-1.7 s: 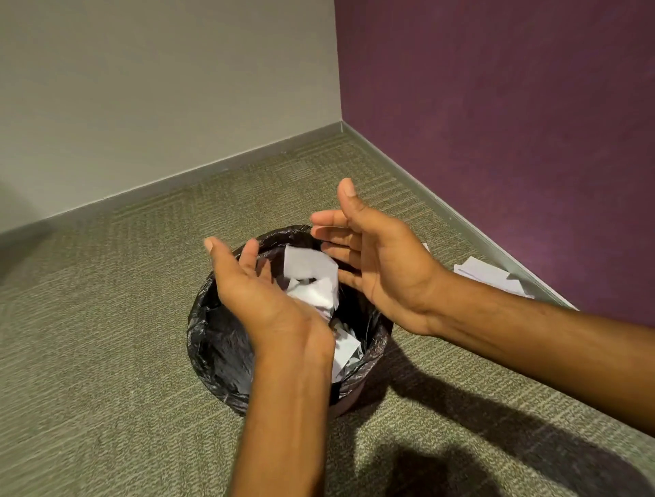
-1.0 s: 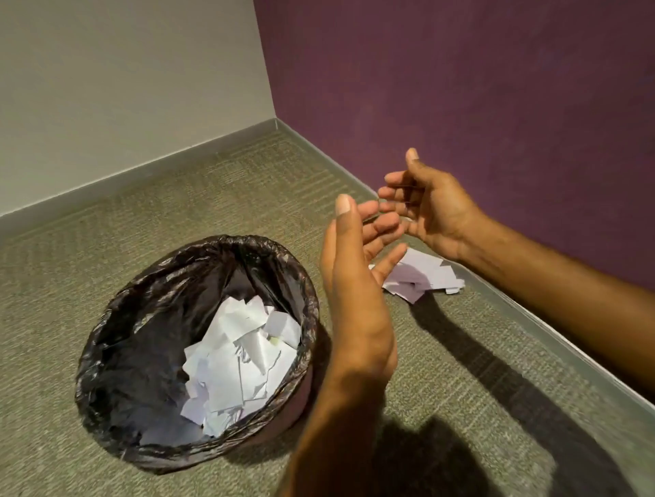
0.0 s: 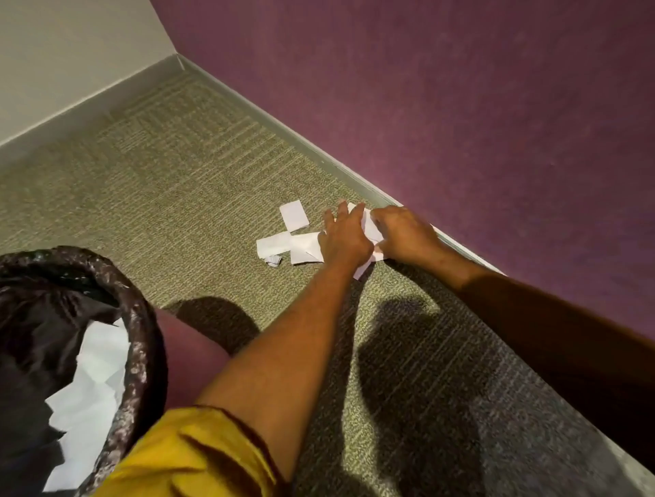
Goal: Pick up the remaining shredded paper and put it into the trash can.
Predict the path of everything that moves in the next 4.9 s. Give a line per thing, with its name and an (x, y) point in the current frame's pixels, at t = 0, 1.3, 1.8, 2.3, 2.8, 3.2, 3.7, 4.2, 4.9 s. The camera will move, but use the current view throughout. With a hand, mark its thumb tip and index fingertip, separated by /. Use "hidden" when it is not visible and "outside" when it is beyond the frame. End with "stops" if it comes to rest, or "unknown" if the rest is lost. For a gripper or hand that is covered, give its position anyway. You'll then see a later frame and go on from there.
bunch of large white paper scraps: (368, 236) (368, 236) (342, 226) (265, 171) outside outside hidden hidden hidden
left hand: (360, 236)/(360, 204) (359, 251)/(351, 240) (343, 238)/(343, 225) (267, 188)/(278, 172) outside outside outside/(88, 280) (293, 257)/(284, 241) (320, 288)/(314, 259)
right hand: (377, 249)/(377, 231) (381, 256)/(383, 246) (363, 239)/(360, 223) (328, 188)/(311, 155) outside outside outside/(42, 244) (325, 214)/(331, 213) (362, 285)/(362, 265)

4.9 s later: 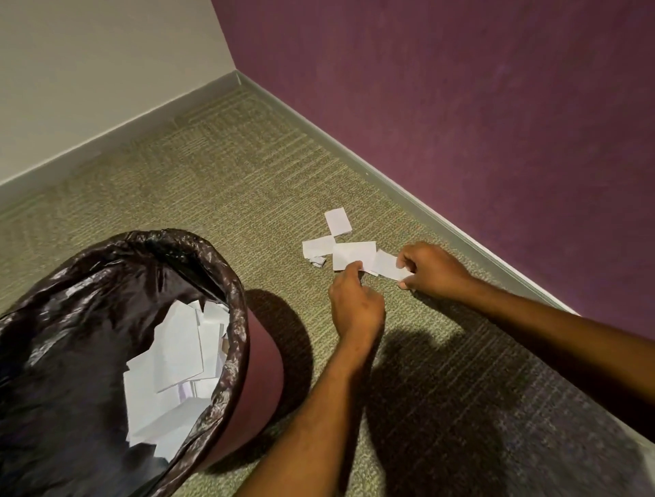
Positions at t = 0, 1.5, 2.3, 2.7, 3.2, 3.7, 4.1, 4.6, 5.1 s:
bunch of small white paper scraps: (350, 252) (338, 253) (328, 225) (331, 227) (334, 245) (338, 315) (297, 298) hidden hidden
left hand: (363, 289)/(359, 262) (328, 279)/(325, 265) (329, 263)/(309, 232) (327, 264)/(318, 247) (333, 274)/(317, 262) (356, 305)/(349, 290) (369, 253)/(364, 228) (188, 213)/(127, 144) outside/(13, 289)
right hand: (401, 291)/(403, 272) (382, 267)/(382, 260) (350, 228)/(327, 205) (344, 232)/(332, 225) (354, 247)/(345, 251) (367, 296)/(359, 288) (365, 246)/(349, 229) (168, 180)/(150, 145) outside

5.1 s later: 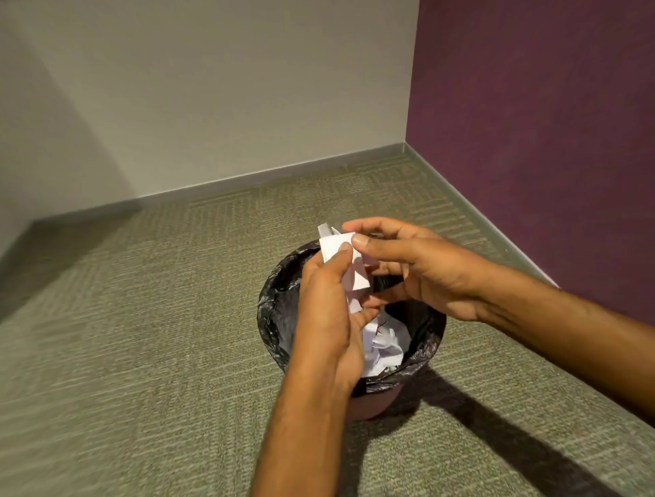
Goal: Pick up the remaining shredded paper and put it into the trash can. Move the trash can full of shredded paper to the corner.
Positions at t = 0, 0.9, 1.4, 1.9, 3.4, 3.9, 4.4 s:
pink trash can with black liner: (352, 323) (352, 323) (352, 323) (352, 323) (350, 305) (330, 203) (363, 89)
left hand: (351, 247)/(357, 241) (350, 238)/(352, 235) (357, 230)/(361, 231) (319, 194)/(340, 198) (257, 266)/(259, 264) (218, 158)/(225, 147) (281, 42)/(283, 36)
right hand: (355, 246)/(344, 234) (395, 229)/(379, 239) (368, 225)/(355, 226) (324, 191)/(315, 200) (425, 292)/(432, 300) (411, 163)/(419, 165) (432, 40)/(438, 47)

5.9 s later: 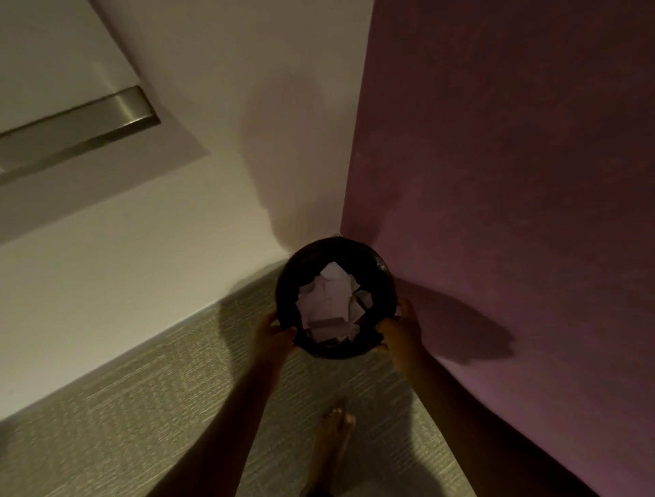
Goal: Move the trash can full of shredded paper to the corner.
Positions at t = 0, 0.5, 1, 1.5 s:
pink trash can with black liner: (337, 297) (332, 268) (331, 259) (330, 256)
left hand: (294, 331)/(286, 313) (297, 299)/(284, 280) (296, 289)/(284, 271) (297, 287)/(281, 268)
right hand: (375, 320)/(386, 299) (363, 291)/(373, 278) (362, 290)/(372, 270) (357, 281)/(374, 268)

